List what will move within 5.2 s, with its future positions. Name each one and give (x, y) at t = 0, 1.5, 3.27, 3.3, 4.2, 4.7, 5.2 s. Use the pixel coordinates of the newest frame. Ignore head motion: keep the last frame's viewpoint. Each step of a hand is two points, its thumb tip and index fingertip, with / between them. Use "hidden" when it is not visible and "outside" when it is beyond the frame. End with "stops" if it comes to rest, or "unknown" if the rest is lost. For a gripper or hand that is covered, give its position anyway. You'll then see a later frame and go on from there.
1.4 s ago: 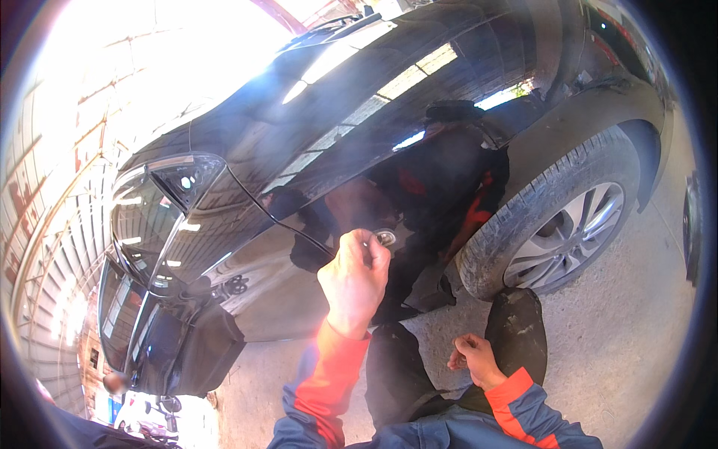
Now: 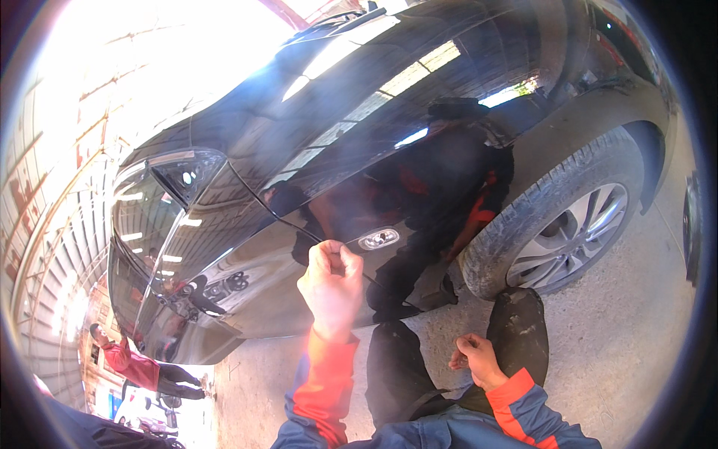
left hand: (341, 248)/(338, 250) (410, 318)/(401, 316) (432, 341)/(440, 350) (433, 341)/(441, 351) (438, 342)/(445, 351) stops
right hand: (461, 340)/(456, 344) (460, 344)/(459, 348) (396, 244)/(384, 230) (396, 244)/(385, 230) (395, 244)/(378, 231) (406, 239)/(389, 225) (412, 238)/(398, 226)

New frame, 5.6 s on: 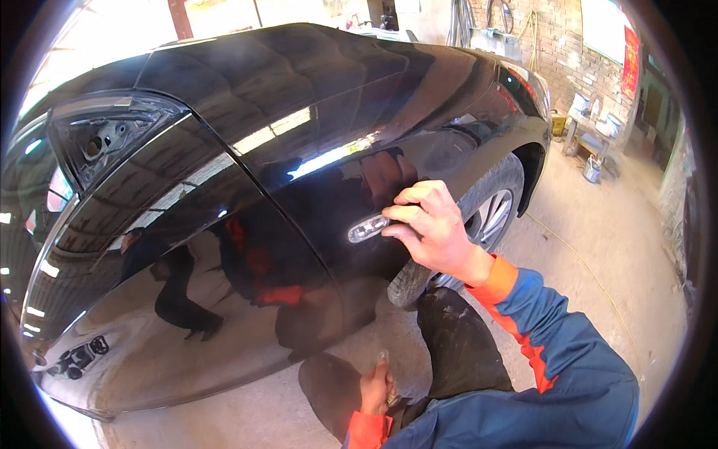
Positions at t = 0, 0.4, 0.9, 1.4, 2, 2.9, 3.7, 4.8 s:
right hand: (394, 228)/(394, 212) (394, 226)/(399, 237) (390, 225)/(393, 239) (379, 234)/(376, 249) (358, 246)/(355, 259) (361, 243)/(357, 251) (359, 244)/(355, 250) (366, 240)/(362, 249)

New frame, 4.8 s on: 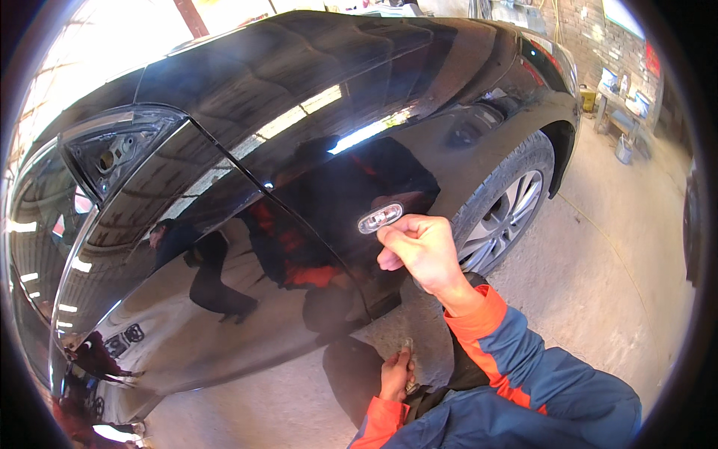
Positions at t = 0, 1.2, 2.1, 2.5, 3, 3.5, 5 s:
right hand: (381, 229)/(378, 238) (394, 223)/(391, 234) (375, 236)/(370, 243) (367, 237)/(361, 246) (368, 236)/(363, 245) (370, 233)/(370, 241) (369, 221)/(363, 237)

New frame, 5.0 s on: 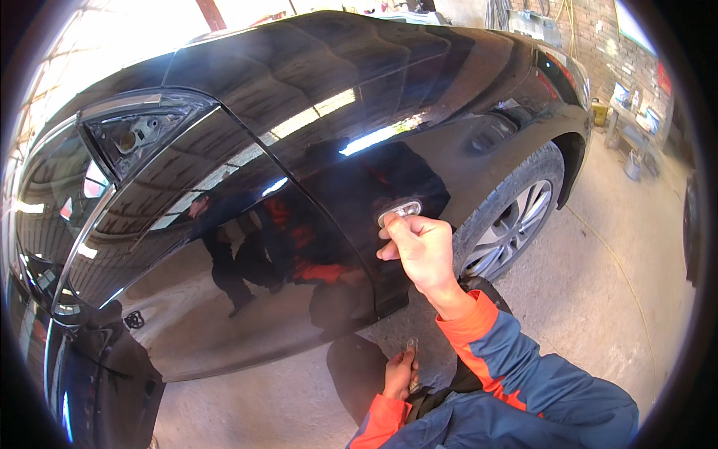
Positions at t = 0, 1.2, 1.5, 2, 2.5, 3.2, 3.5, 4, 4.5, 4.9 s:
right hand: (387, 218)/(380, 233) (403, 207)/(395, 225) (415, 207)/(408, 224) (420, 210)/(422, 216) (418, 204)/(425, 210) (421, 207)/(434, 209) (417, 206)/(428, 212) (420, 209)/(428, 215) (419, 213)/(423, 221) (418, 207)/(422, 218)

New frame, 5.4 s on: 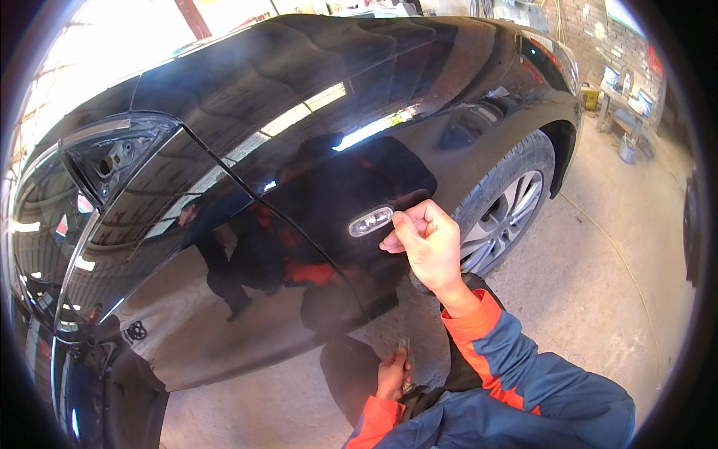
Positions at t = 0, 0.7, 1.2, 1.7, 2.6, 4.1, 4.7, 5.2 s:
clear oval side marker lens: (404, 348) (406, 347) (404, 348) (407, 347) (398, 350) (409, 362) (414, 361) (414, 355)
right hand: (396, 214)/(401, 222) (399, 206)/(405, 206) (395, 226)/(389, 205) (373, 236)/(363, 216) (414, 305)/(415, 300) (413, 354)/(419, 353) (414, 364)/(418, 360) (420, 349)/(420, 347)

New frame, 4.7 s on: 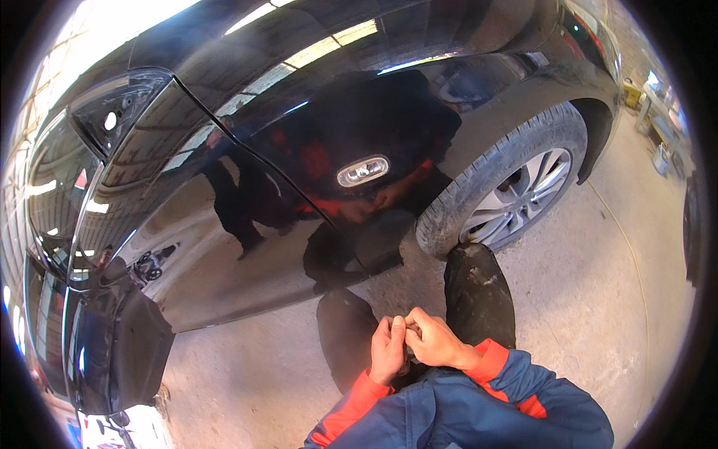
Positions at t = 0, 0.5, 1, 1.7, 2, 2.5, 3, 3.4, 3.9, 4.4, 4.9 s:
clear oval side marker lens: (406, 327) (405, 321) (408, 308) (404, 319) (406, 320) (413, 318) (415, 326) (412, 319) (408, 316) (412, 322) (411, 322)
left hand: (397, 319)/(404, 327) (389, 309)/(406, 325) (405, 312)/(416, 314) (404, 319)/(404, 317) (410, 321)/(409, 318) (408, 319)/(412, 317) (405, 325)/(411, 323) (403, 318)/(408, 319) (396, 316)/(410, 316) (408, 316)/(416, 318) (405, 319)/(413, 322)
right hand: (404, 330)/(410, 326) (413, 315)/(413, 313) (419, 309)/(417, 304) (412, 319)/(405, 314) (414, 316)/(410, 318) (415, 303)/(421, 310) (415, 312)/(421, 317) (416, 309)/(418, 317) (419, 306)/(415, 311) (417, 314)/(416, 317) (417, 313)/(417, 316)

